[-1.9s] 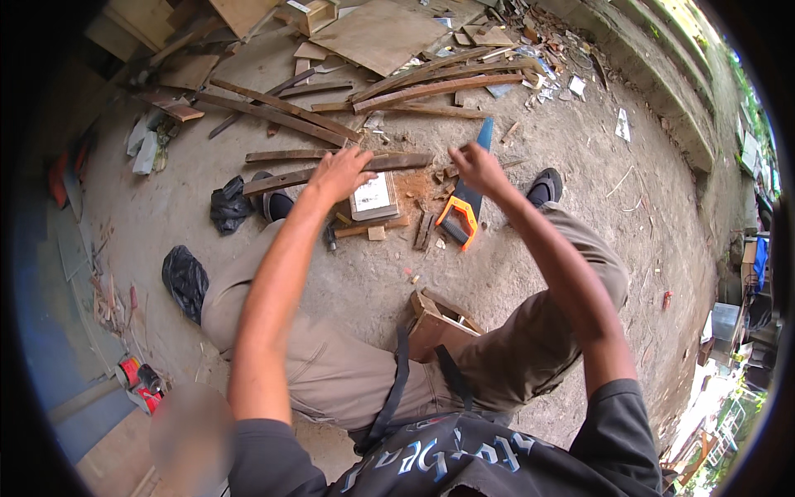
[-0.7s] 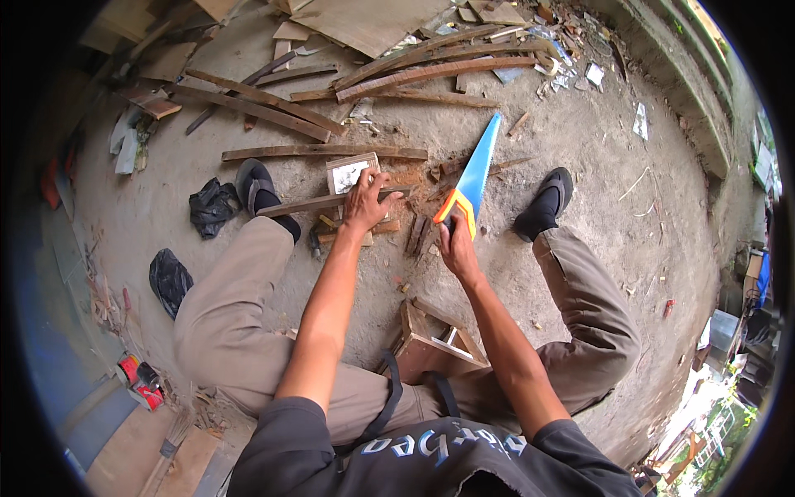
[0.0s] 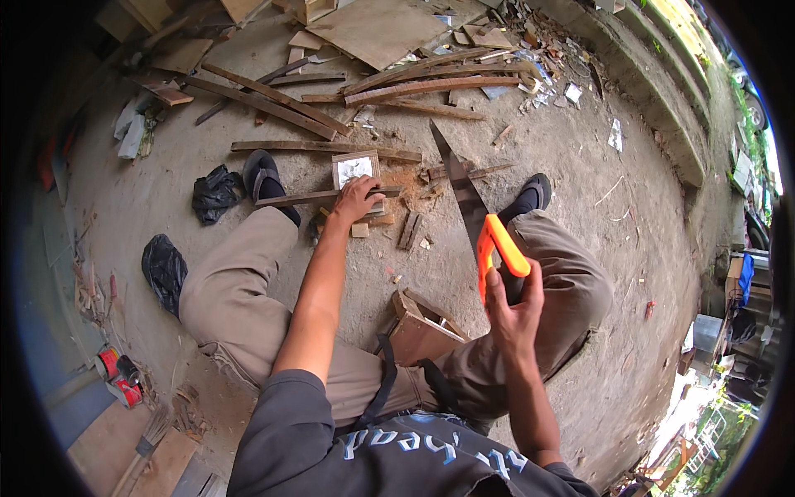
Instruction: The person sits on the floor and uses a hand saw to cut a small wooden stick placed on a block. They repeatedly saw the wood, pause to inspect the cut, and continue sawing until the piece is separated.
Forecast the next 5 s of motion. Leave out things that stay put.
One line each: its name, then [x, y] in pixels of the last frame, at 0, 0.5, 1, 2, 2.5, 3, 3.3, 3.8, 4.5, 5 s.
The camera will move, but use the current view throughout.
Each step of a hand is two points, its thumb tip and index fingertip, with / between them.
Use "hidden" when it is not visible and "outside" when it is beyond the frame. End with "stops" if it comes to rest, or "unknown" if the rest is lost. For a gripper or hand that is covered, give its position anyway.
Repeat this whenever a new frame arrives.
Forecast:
hand saw with orange handle: [479, 224] [452, 218] [447, 230] [429, 241] [409, 241] [414, 237] [419, 245] [422, 252] [420, 252] [418, 263]
right hand: [485, 269]/[500, 263] [466, 247]/[476, 251] [456, 258]/[466, 262] [425, 270]/[432, 280] [402, 274]/[414, 283] [406, 268]/[412, 282] [415, 277]/[417, 292] [419, 283]/[420, 299] [416, 284]/[418, 298] [414, 295]/[416, 303]

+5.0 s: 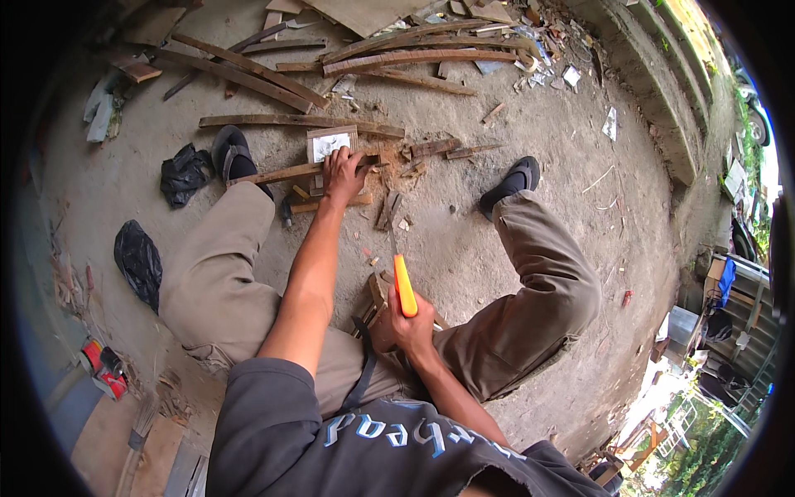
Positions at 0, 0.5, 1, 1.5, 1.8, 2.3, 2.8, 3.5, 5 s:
hand saw with orange handle: [397, 252] [400, 227] [398, 202] [398, 221] [402, 230] [401, 224] [403, 255] [401, 212] [403, 218]
right hand: [393, 290]/[395, 298] [397, 269]/[398, 283] [395, 242]/[398, 257] [394, 263]/[398, 273] [396, 269]/[398, 279] [396, 265]/[400, 276] [401, 288]/[403, 292] [398, 255]/[400, 261] [400, 258]/[402, 266]

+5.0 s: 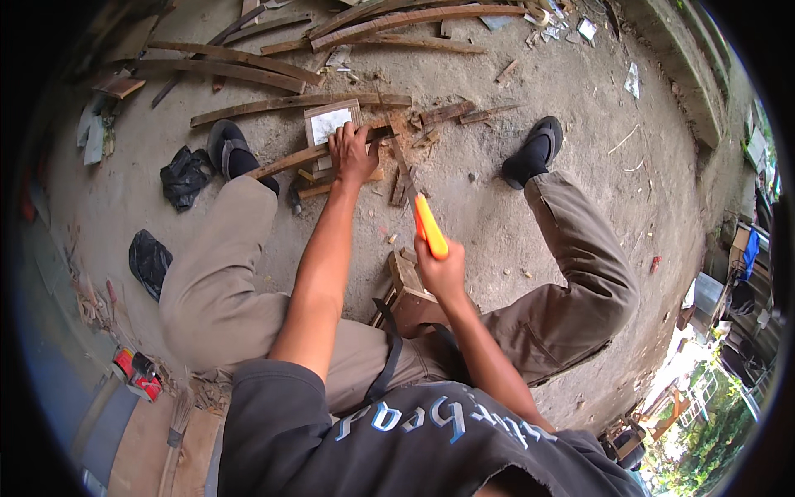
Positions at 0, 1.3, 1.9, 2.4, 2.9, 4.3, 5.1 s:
hand saw with orange handle: [417, 195] [374, 192] [373, 198] [372, 194] [374, 206] [370, 182] [365, 191]
left hand: [378, 140]/[368, 128] [341, 187]/[329, 176] [324, 137]/[323, 137] [348, 116]/[343, 127] [347, 111]/[340, 125] [344, 112]/[343, 119] [337, 115]/[336, 121]
right hand: [417, 239]/[420, 247] [370, 232]/[378, 233] [379, 252]/[387, 253] [377, 251]/[381, 250] [373, 270]/[375, 267] [367, 243]/[375, 241] [366, 249]/[373, 245]

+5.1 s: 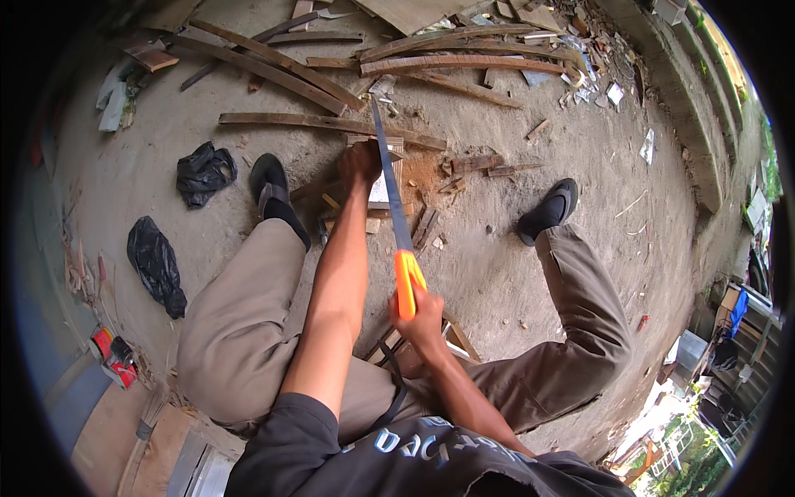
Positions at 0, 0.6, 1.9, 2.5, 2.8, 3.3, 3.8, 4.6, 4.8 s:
hand saw with orange handle: [400, 232] [400, 180] [420, 263] [401, 173] [414, 241] [398, 198] [391, 169] [404, 191] [410, 244]
left hand: [380, 145]/[376, 151] [393, 149]/[389, 157] [376, 128]/[375, 144] [383, 131]/[385, 152] [381, 133]/[380, 155] [380, 144]/[377, 165] [386, 144]/[382, 156] [388, 137]/[386, 157] [381, 140]/[380, 159]
right hand: [391, 289]/[398, 286] [388, 251]/[398, 250] [415, 329]/[418, 326] [396, 220]/[402, 228] [409, 302]/[415, 299] [388, 265]/[396, 262] [376, 237]/[388, 239] [391, 248]/[402, 249] [400, 299]/[405, 297]

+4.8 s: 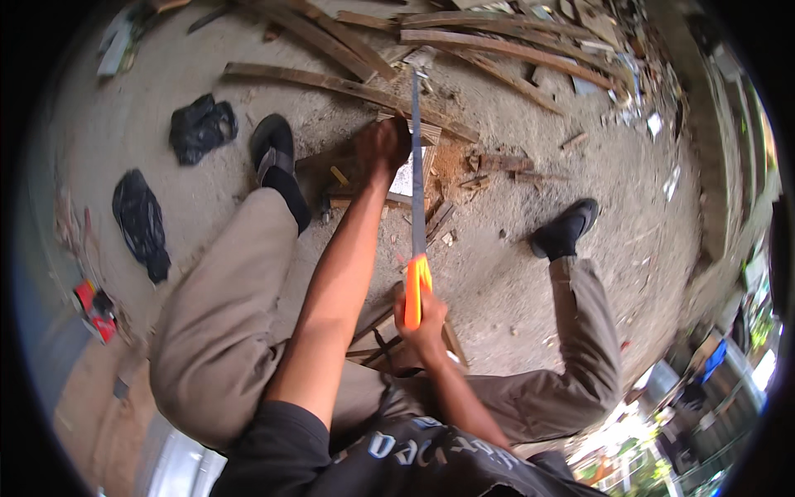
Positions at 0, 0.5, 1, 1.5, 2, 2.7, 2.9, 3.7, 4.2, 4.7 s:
hand saw with orange handle: [419, 240] [444, 241] [433, 229] [425, 171] [425, 167] [431, 227] [428, 215] [422, 232] [447, 237] [426, 229]
dark wooden stick: [352, 152] [360, 150] [363, 149] [363, 148] [362, 152] [360, 155] [361, 151] [359, 151] [368, 150] [371, 146]
left hand: [403, 114]/[397, 135] [417, 121]/[415, 141] [415, 122]/[413, 137] [414, 112]/[410, 137] [415, 119]/[410, 140] [414, 119]/[409, 136] [415, 120]/[410, 142] [400, 123]/[397, 135] [395, 97]/[379, 93] [397, 105]/[384, 99]
right hand: [399, 299]/[404, 298] [428, 291]/[431, 296] [414, 274]/[421, 285] [406, 228]/[410, 238] [401, 227]/[406, 230] [413, 280]/[418, 287] [407, 274]/[410, 274] [396, 287]/[400, 286] [425, 289]/[428, 288] [410, 295]/[413, 292]

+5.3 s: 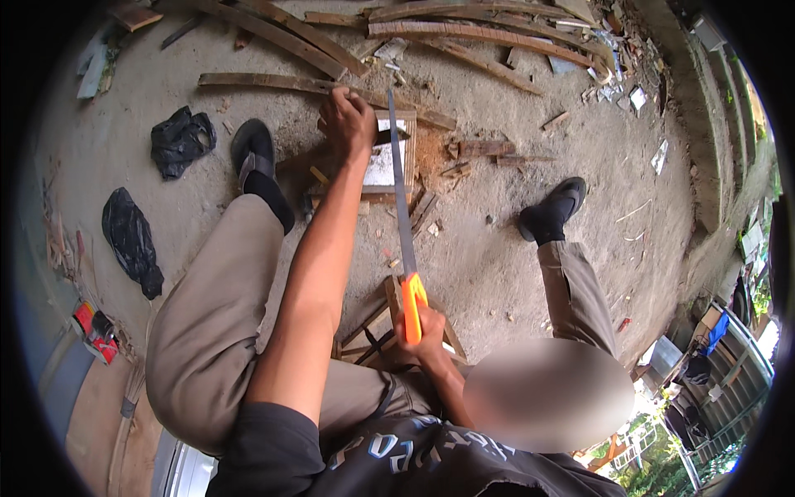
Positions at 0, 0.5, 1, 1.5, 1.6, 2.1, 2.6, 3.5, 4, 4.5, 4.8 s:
hand saw with orange handle: [407, 255] [407, 247] [397, 175] [393, 244] [408, 245] [404, 218] [410, 244] [430, 241] [413, 215] [419, 210] [417, 221]
dark wooden stick: [339, 148] [342, 145] [347, 142] [346, 141] [345, 141] [343, 141] [343, 140] [344, 137] [348, 158] [344, 164] [336, 161]
left hand: [355, 98]/[346, 91] [352, 94]/[346, 88] [357, 97]/[351, 93] [367, 83]/[364, 99] [368, 83]/[366, 101] [361, 87]/[365, 103] [357, 85]/[359, 102] [365, 84]/[365, 99] [378, 131]/[377, 134] [368, 185]/[369, 173] [320, 166]/[305, 152]
right hand: [395, 319]/[398, 315] [396, 312]/[399, 310] [383, 241]/[388, 240] [373, 310]/[377, 307] [395, 306]/[399, 304] [393, 280]/[395, 276] [398, 310]/[403, 305] [431, 297]/[432, 295] [399, 251]/[403, 258] [411, 249]/[411, 258] [405, 252]/[406, 260]

